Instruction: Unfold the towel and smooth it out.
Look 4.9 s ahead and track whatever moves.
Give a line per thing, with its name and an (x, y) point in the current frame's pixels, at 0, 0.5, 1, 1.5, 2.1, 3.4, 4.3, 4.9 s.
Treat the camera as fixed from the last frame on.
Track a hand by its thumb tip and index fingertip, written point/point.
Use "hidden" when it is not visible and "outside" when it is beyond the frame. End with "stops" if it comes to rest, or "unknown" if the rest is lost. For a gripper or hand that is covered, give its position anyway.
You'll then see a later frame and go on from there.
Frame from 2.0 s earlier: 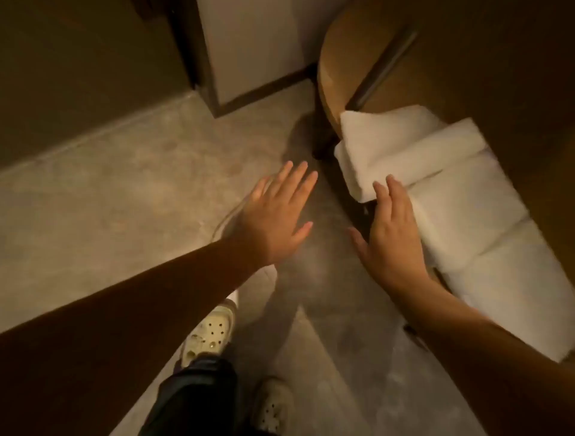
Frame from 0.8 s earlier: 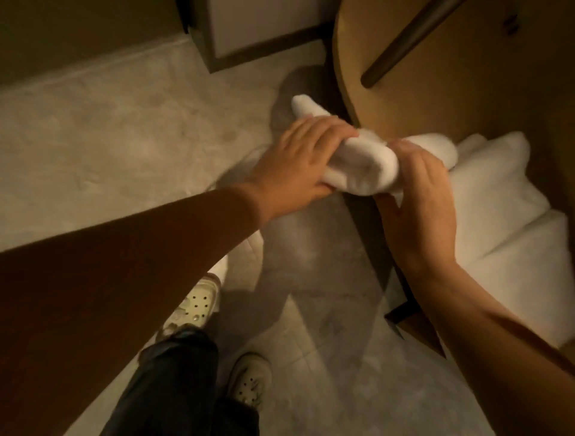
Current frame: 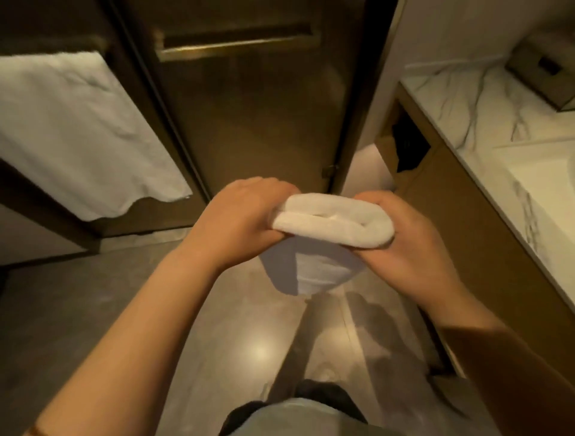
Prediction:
white towel: (323, 238) outside hidden hidden hidden hidden hidden hidden
left hand: (297, 232)/(305, 202) outside unknown
right hand: (339, 235)/(344, 203) outside unknown

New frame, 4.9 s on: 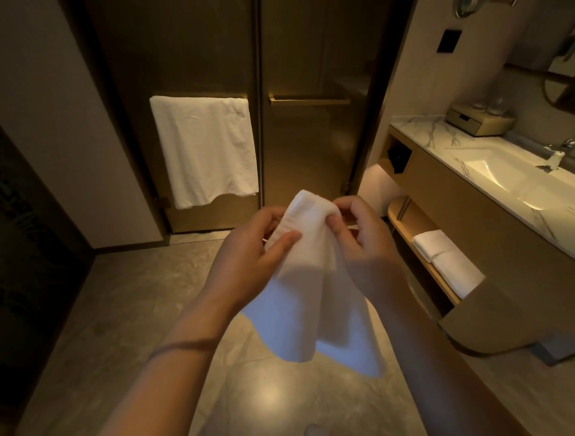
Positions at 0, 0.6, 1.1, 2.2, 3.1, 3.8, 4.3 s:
white towel: (310, 288) (326, 274) (320, 278) (324, 270) (309, 280) (311, 286) (324, 290)
left hand: (300, 229)/(302, 209) (310, 242)/(302, 222) (319, 226)/(311, 222) (297, 222)/(276, 221) (321, 212)/(316, 205) (319, 210)/(329, 195) (297, 199)/(310, 187)
right hand: (327, 214)/(322, 210) (359, 192)/(357, 188) (341, 226)/(344, 198) (348, 215)/(344, 209) (337, 204)/(347, 190) (328, 197)/(335, 197) (358, 201)/(357, 194)

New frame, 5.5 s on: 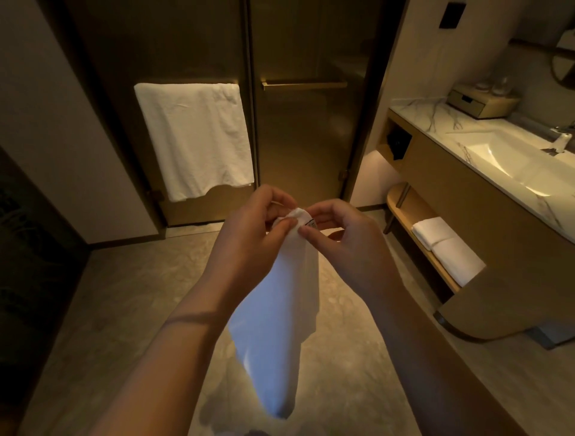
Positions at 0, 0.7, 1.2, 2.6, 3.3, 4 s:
white towel: (280, 310) (308, 290) (298, 307) (293, 312) (306, 294) (313, 300)
left hand: (298, 214)/(301, 202) (300, 209)/(300, 182) (317, 206)/(320, 198) (312, 217)/(313, 211) (246, 206)/(241, 206) (233, 217)/(227, 217)
right hand: (294, 225)/(301, 211) (314, 215)/(316, 216) (324, 207)/(321, 199) (318, 212)/(316, 203) (387, 214)/(382, 208) (405, 233)/(402, 228)

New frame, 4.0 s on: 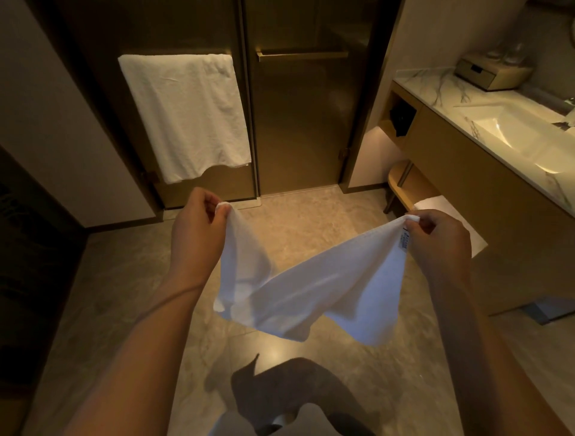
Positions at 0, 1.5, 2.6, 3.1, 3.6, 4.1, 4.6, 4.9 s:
white towel: (313, 288) (368, 257) (387, 224) (348, 187) (338, 168) (361, 158) (353, 139) (343, 133)
left hand: (226, 201)/(220, 201) (297, 196)/(299, 194) (314, 191)/(313, 192) (291, 156)/(291, 158) (289, 148)/(290, 149) (310, 129)/(310, 131) (310, 130)/(310, 131) (300, 119)/(300, 121)
right hand: (411, 216)/(408, 211) (450, 210)/(444, 208) (442, 180)/(434, 180) (403, 154)/(397, 156) (386, 150)/(382, 151) (394, 130)/(389, 131) (386, 123)/(381, 124) (374, 117)/(371, 119)

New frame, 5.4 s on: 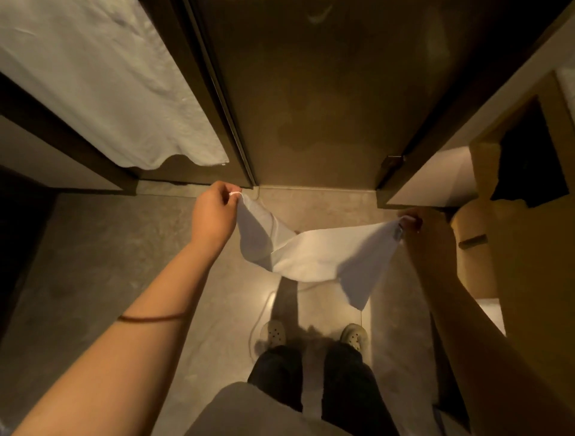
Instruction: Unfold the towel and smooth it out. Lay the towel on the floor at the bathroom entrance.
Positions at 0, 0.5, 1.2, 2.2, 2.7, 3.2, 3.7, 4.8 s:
white towel: (314, 254) (327, 198) (313, 224) (310, 229) (311, 228) (311, 230) (310, 237) (308, 243)
left hand: (235, 191)/(238, 190) (259, 153)/(260, 152) (284, 214)/(286, 213) (295, 241)/(291, 241) (305, 250)/(304, 236) (293, 248)/(296, 242) (281, 251)/(283, 243) (302, 268)/(304, 259)
right hand: (407, 220)/(396, 212) (389, 166)/(389, 165) (341, 214)/(342, 213) (319, 252)/(319, 251) (320, 239)/(317, 228) (331, 241)/(326, 234) (339, 249)/(338, 249) (330, 258)/(329, 248)

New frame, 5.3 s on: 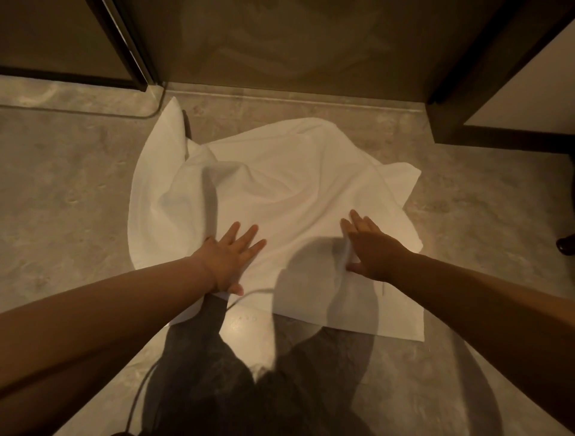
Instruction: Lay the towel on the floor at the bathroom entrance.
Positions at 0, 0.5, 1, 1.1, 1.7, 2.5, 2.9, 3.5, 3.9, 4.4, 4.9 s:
white towel: (279, 220) (275, 230) (273, 229) (273, 229) (276, 232) (280, 238) (287, 233) (293, 245) (300, 245) (301, 247) (296, 248)
left hand: (246, 287)/(267, 235) (266, 268)/(270, 223) (304, 267)/(310, 215) (304, 270)/(310, 217) (302, 284)/(315, 229) (304, 292)/(317, 237) (287, 269)/(286, 225) (287, 295)/(303, 248) (267, 271)/(285, 232) (227, 281)/(232, 233) (178, 278)/(211, 239)
right hand: (343, 265)/(342, 218) (354, 235)/(353, 209) (362, 199)/(378, 191) (368, 190)/(382, 193) (387, 191)/(402, 177) (336, 228)/(354, 201) (348, 236)/(361, 203) (366, 248)/(377, 212) (305, 257)/(307, 211) (285, 290)/(275, 236) (304, 296)/(285, 241)

